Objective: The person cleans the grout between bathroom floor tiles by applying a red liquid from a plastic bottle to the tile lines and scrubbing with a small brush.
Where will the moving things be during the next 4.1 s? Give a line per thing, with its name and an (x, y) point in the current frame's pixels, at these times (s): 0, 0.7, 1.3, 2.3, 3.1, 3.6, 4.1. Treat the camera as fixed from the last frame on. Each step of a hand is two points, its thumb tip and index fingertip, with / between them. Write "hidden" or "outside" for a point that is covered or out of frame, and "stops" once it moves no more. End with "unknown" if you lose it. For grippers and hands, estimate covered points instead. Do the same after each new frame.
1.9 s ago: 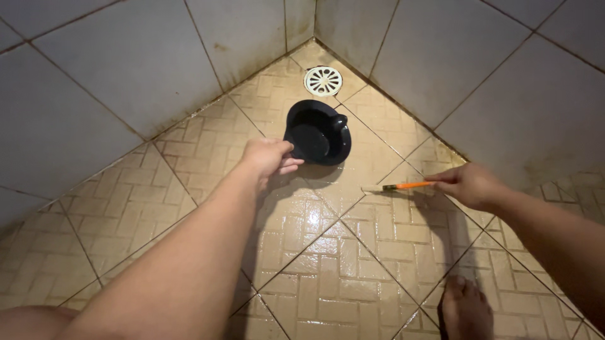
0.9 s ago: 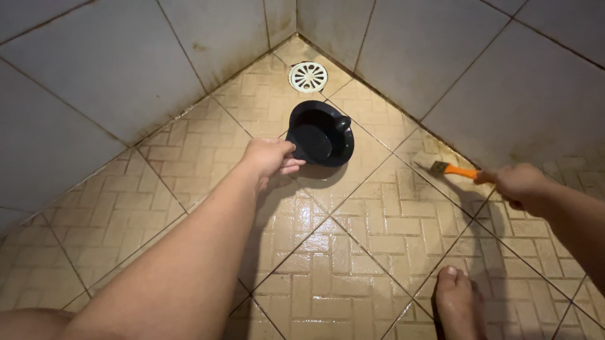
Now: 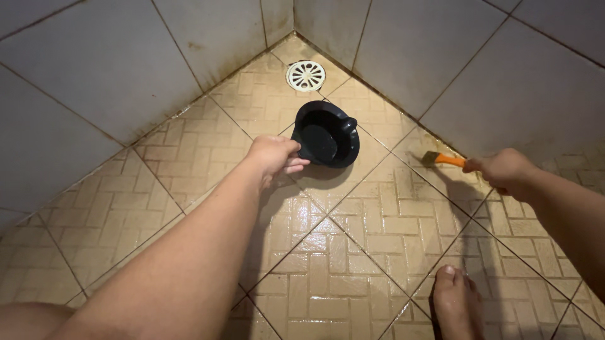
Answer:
orange-handled paintbrush: (447, 160) (459, 159) (452, 167) (447, 164) (459, 167) (444, 174) (431, 170)
right hand: (472, 164)/(477, 177) (473, 168)/(475, 183) (464, 175)/(460, 182) (470, 175)/(469, 187) (482, 178)/(478, 186) (473, 177)/(467, 185) (457, 176)/(452, 181)

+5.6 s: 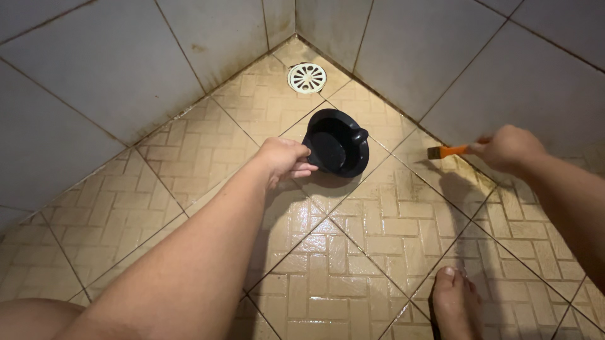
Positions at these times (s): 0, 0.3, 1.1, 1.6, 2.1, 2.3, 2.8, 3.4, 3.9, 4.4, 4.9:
black plastic bowl with spout: (337, 143) (334, 143) (335, 143) (334, 143) (332, 142) (333, 144) (329, 147) (316, 153) (270, 128) (235, 127) (246, 59)
orange-handled paintbrush: (451, 150) (448, 159) (448, 175) (436, 164) (430, 179) (423, 180) (413, 169) (420, 159) (360, 146) (339, 117) (266, 54)
left hand: (308, 152)/(309, 154) (306, 151)/(306, 154) (306, 151)/(306, 153) (305, 152)/(305, 153) (302, 153)/(304, 153) (301, 154)/(303, 154) (295, 158)/(295, 158) (284, 169)/(286, 168) (245, 154)/(249, 153) (212, 151)/(217, 152) (223, 86)/(227, 90)
right hand: (466, 153)/(475, 154) (464, 159)/(475, 158) (466, 162)/(474, 165) (454, 166)/(462, 165) (449, 170)/(453, 169) (444, 171)/(447, 172) (435, 162)/(438, 163) (445, 148)/(447, 154) (379, 147)/(379, 158) (356, 121)/(353, 128) (292, 45)/(293, 60)

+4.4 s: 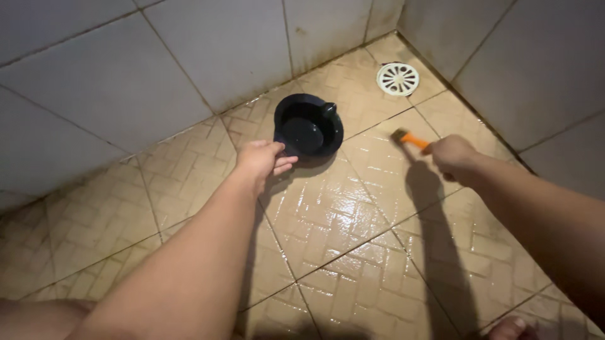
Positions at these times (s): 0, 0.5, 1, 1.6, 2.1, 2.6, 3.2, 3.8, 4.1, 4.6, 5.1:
black plastic bowl with spout: (308, 127) (338, 62) outside outside outside outside outside outside outside outside outside
orange-handled paintbrush: (413, 141) (363, 62) outside outside outside outside outside outside outside outside outside
left hand: (280, 144)/(284, 146) (309, 84)/(310, 88) outside outside outside outside outside outside outside outside outside
right hand: (432, 150)/(425, 156) (393, 59)/(388, 74) outside unknown

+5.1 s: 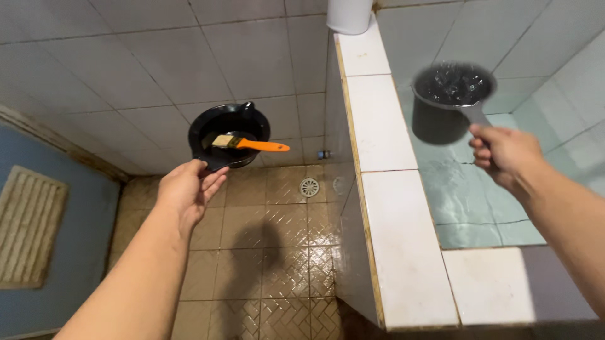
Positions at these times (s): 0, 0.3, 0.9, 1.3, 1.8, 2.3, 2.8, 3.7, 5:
black plastic bowl with spout: (230, 136) (143, 149) (19, 192) outside (16, 203) (14, 204) (18, 199) (6, 204) outside
orange-handled paintbrush: (251, 144) (167, 154) (48, 195) (32, 199) (44, 208) (42, 210) (45, 205) (35, 208) outside
grey plastic water dipper: (449, 104) (375, 57) (180, 141) (150, 228) (214, 272) (213, 220) (249, 282) (228, 233) (97, 157)
left hand: (201, 163)/(207, 161) (114, 178)/(124, 177) outside/(1, 224) outside outside outside outside outside outside
right hand: (475, 132)/(477, 140) (396, 89)/(403, 93) (222, 166)/(226, 172) (193, 239)/(197, 244) (226, 241)/(222, 252) (235, 216)/(232, 228) (272, 257)/(270, 261) (254, 226)/(251, 232) (156, 154)/(139, 149)

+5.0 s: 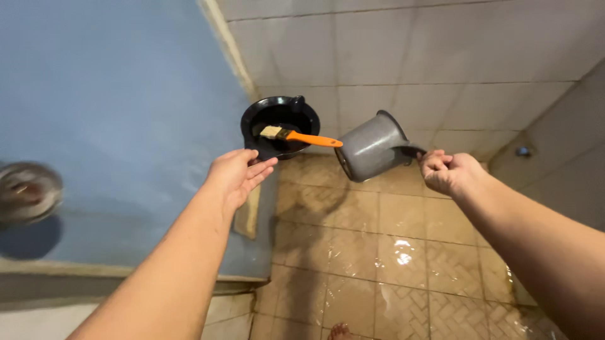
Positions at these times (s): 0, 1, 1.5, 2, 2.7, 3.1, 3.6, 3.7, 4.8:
black plastic bowl with spout: (280, 127) (542, 148) (571, 152) (565, 160) (532, 143) (369, 133) (272, 136) (270, 136) (253, 121)
orange-handled paintbrush: (301, 138) (567, 163) (595, 169) (591, 177) (559, 158) (394, 137) (295, 141) (292, 142) (275, 127)
grey plastic water dipper: (373, 146) outside outside outside outside outside (402, 162) (383, 165) (325, 162)
left hand: (252, 153)/(256, 152) (499, 170)/(498, 171) (529, 173)/(528, 174) (527, 179)/(525, 180) (487, 166)/(490, 167) (340, 161)/(343, 162) (250, 166)/(252, 166) (248, 164)/(250, 163) (228, 147)/(232, 148)
right hand: (435, 161)/(426, 153) outside outside outside outside outside (466, 175)/(459, 188) (440, 171)/(434, 184) (371, 160)/(369, 160)

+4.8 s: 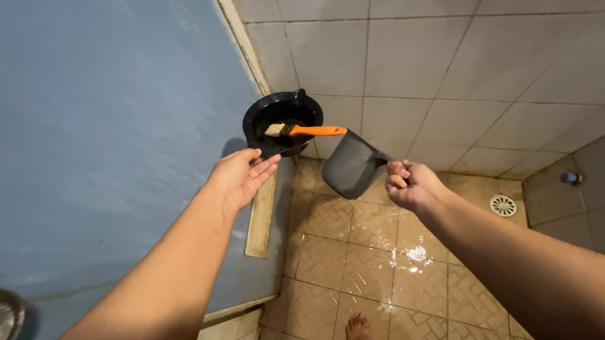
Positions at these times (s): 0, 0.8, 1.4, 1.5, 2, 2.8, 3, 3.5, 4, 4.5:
black plastic bowl with spout: (283, 124) (288, 131) (300, 140) (303, 143) (339, 157) (389, 182) (389, 176) (452, 168) outside outside
orange-handled paintbrush: (305, 130) (310, 137) (321, 150) (324, 153) (360, 170) (410, 197) (410, 192) (475, 185) outside outside
grey plastic water dipper: (354, 165) (338, 222) (368, 226) (379, 222) (490, 282) outside outside outside outside outside
left hand: (256, 151)/(260, 153) (261, 157)/(264, 159) (272, 166)/(275, 166) (274, 168)/(277, 168) (309, 181)/(312, 181) (356, 199)/(360, 201) (355, 195)/(358, 198) (412, 181)/(417, 184) outside outside
right hand: (403, 165)/(402, 165) (399, 218)/(392, 216) (424, 232)/(420, 232) (437, 236)/(427, 238) (564, 330)/outside outside outside outside outside outside

